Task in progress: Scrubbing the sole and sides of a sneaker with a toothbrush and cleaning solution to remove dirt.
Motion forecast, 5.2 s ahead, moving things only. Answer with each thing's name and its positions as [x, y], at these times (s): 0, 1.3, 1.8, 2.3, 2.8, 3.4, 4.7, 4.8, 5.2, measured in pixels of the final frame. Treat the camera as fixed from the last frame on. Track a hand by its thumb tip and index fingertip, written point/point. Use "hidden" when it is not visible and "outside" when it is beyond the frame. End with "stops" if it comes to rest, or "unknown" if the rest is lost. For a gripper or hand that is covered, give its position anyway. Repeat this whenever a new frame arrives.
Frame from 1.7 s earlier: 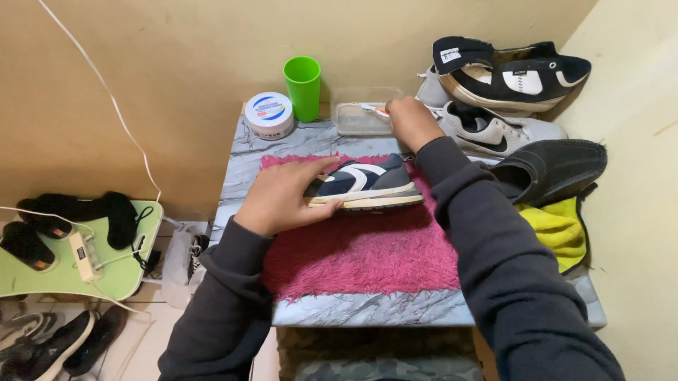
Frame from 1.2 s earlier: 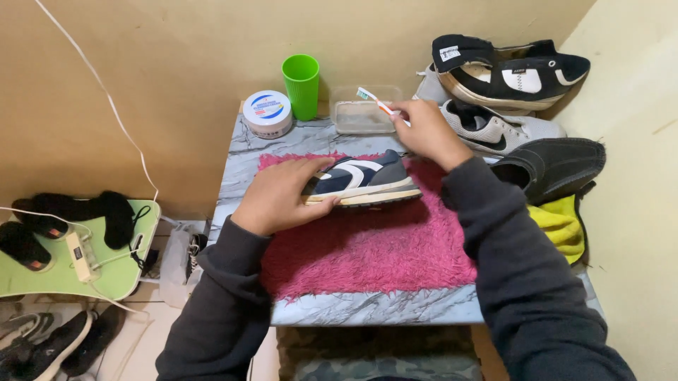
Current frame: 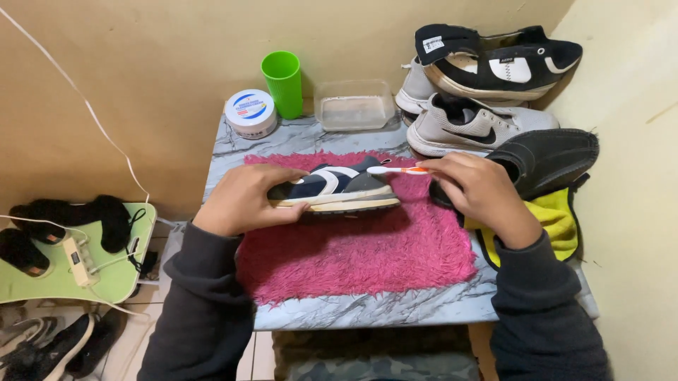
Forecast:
white and orange toothbrush: [411, 170] [371, 183] [378, 190] [406, 182] [421, 197] [395, 180] [368, 191] [377, 197] [357, 198]
left hand: [306, 209]/[306, 175] [306, 207]/[305, 173] [305, 207]/[304, 174] [305, 206]/[304, 173] [306, 208]/[306, 175] [305, 208]/[305, 175] [303, 209]/[302, 168] [302, 209]/[301, 169] [295, 188]/[299, 165]
right hand: [437, 177]/[420, 167] [403, 202]/[377, 183] [404, 199]/[381, 186] [433, 193]/[409, 177] [438, 209]/[415, 196] [408, 200]/[389, 176] [397, 199]/[366, 187] [409, 202]/[377, 192] [390, 202]/[359, 193]

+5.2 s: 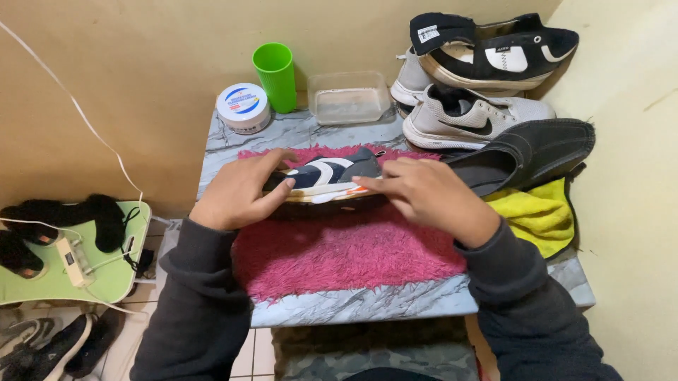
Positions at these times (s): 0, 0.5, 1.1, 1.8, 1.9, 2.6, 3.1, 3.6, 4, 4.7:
white and orange toothbrush: [355, 192] [379, 186] [412, 183] [356, 185] [375, 162] [359, 167] [382, 167] [371, 175] [360, 172] [351, 178]
left hand: [292, 183]/[295, 160] [289, 170]/[298, 161] [294, 172]/[301, 161] [292, 173]/[299, 159] [289, 172]/[297, 159] [293, 181]/[294, 170] [294, 183]/[293, 177] [293, 184]/[294, 179] [294, 177]/[292, 169] [291, 171]/[291, 164]
right hand: [388, 195]/[357, 187] [413, 189]/[379, 181] [445, 188]/[410, 180] [389, 189]/[357, 177] [404, 173]/[373, 158] [385, 183]/[357, 164] [412, 184]/[381, 163] [403, 189]/[369, 171] [392, 183]/[359, 167] [385, 186]/[355, 174]

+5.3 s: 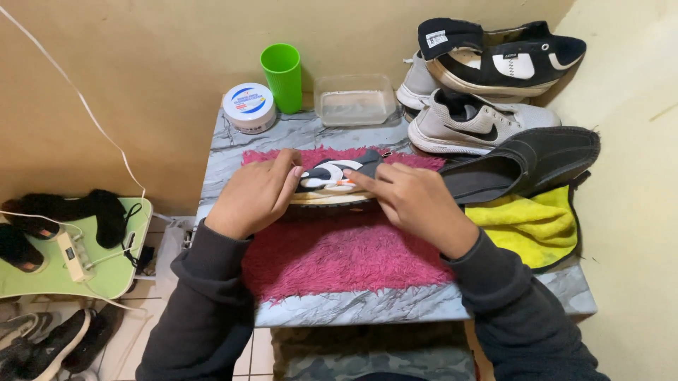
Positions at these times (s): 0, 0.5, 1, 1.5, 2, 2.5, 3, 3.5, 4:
white and orange toothbrush: [344, 182] [352, 190] [344, 176] [348, 168] [360, 183] [385, 181] [386, 166] [374, 124] [352, 100]
left hand: [297, 172]/[298, 164] [296, 172]/[296, 164] [292, 171]/[295, 162] [286, 175]/[292, 156] [289, 179]/[291, 157] [298, 183]/[295, 157] [303, 186]/[297, 158] [309, 189]/[298, 159] [308, 190]/[295, 161]
right hand: [378, 191]/[345, 176] [386, 200]/[354, 187] [379, 188]/[348, 171] [376, 188]/[350, 165] [389, 192]/[363, 178] [417, 186]/[388, 176] [416, 179]/[388, 162] [397, 139]/[384, 124] [372, 113]/[366, 109]

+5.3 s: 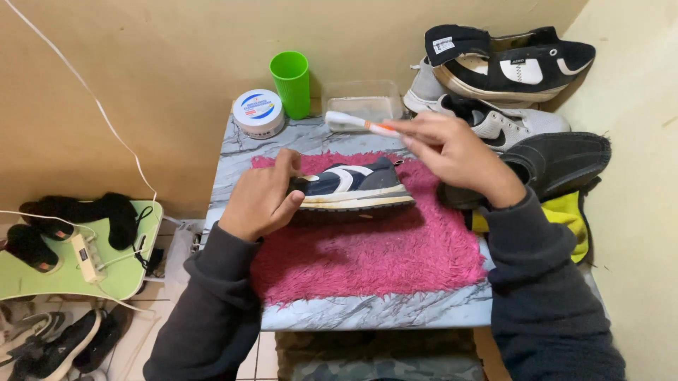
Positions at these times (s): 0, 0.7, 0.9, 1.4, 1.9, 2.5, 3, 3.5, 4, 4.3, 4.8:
white and orange toothbrush: [381, 128] [341, 183] [386, 173] [404, 171] [406, 168] [412, 172] [410, 183] [403, 192] [396, 189] [345, 199] [364, 191]
left hand: [308, 193]/[298, 165] [298, 194]/[292, 163] [299, 190]/[292, 161] [304, 192]/[295, 164] [307, 192]/[296, 164] [310, 193]/[299, 165] [310, 195]/[300, 165] [312, 193]/[300, 165] [303, 186]/[297, 163] [295, 179]/[293, 161] [298, 180]/[294, 161]
right hand: [410, 141]/[387, 123] [372, 191]/[345, 183] [418, 179]/[392, 169] [440, 176]/[412, 169] [444, 178]/[416, 168] [449, 179]/[421, 169] [445, 188]/[417, 180] [436, 198]/[407, 190] [433, 196]/[403, 188] [385, 204]/[354, 197] [401, 198]/[369, 189]

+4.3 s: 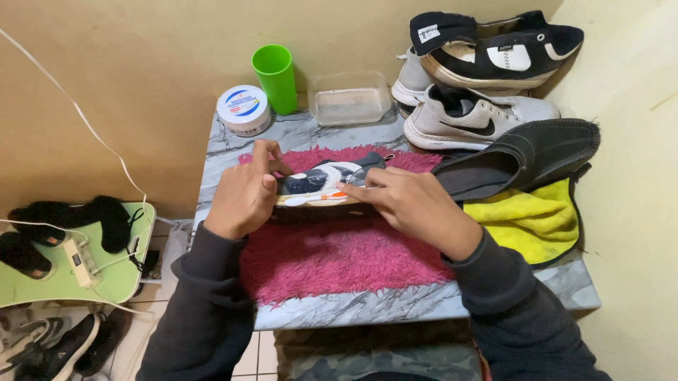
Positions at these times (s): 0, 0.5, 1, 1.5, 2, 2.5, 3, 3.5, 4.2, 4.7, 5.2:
white and orange toothbrush: [333, 196] [352, 188] [358, 188] [336, 187] [372, 186] [387, 185] [374, 187] [358, 195] [394, 183] [390, 190] [353, 184]
left hand: [279, 178]/[279, 159] [283, 180]/[280, 159] [292, 181]/[285, 158] [294, 182]/[285, 159] [293, 183]/[286, 161] [298, 185]/[289, 161] stops
right hand: [374, 200]/[342, 193] [390, 192]/[357, 185] [394, 188]/[361, 183] [370, 195]/[338, 186] [405, 190]/[374, 183] [421, 188]/[390, 182] [407, 192]/[381, 187] [392, 201]/[364, 192] [427, 188]/[395, 178] [425, 195]/[399, 189] [392, 194]/[359, 181]

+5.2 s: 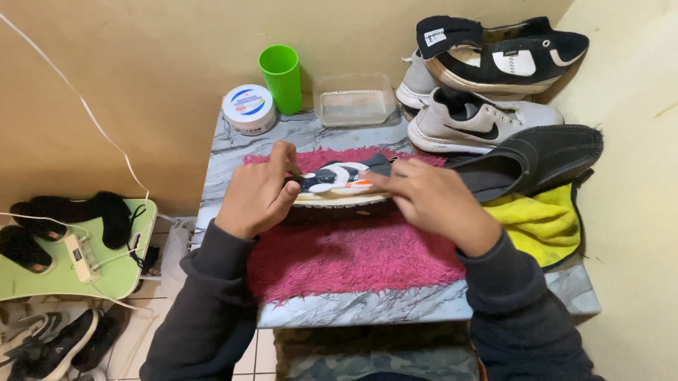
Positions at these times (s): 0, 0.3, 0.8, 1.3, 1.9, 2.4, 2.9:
navy and white sneaker: [336, 184] [336, 185] [334, 186] [332, 187] [320, 194] stops
white and orange toothbrush: [357, 184] [371, 179] [362, 170] [336, 185] [356, 192] [324, 195] [363, 164]
left hand: [303, 185]/[294, 160] [303, 186]/[295, 161] [300, 185]/[294, 163] [286, 180]/[292, 162] [245, 142]/[280, 153] [227, 147]/[279, 155] [244, 154]/[282, 156]
right hand: [395, 195]/[362, 182] [404, 191]/[376, 177] [396, 183]/[368, 170] [372, 195]/[342, 180] [387, 196]/[360, 188] [359, 203]/[329, 189] [357, 185]/[386, 175]

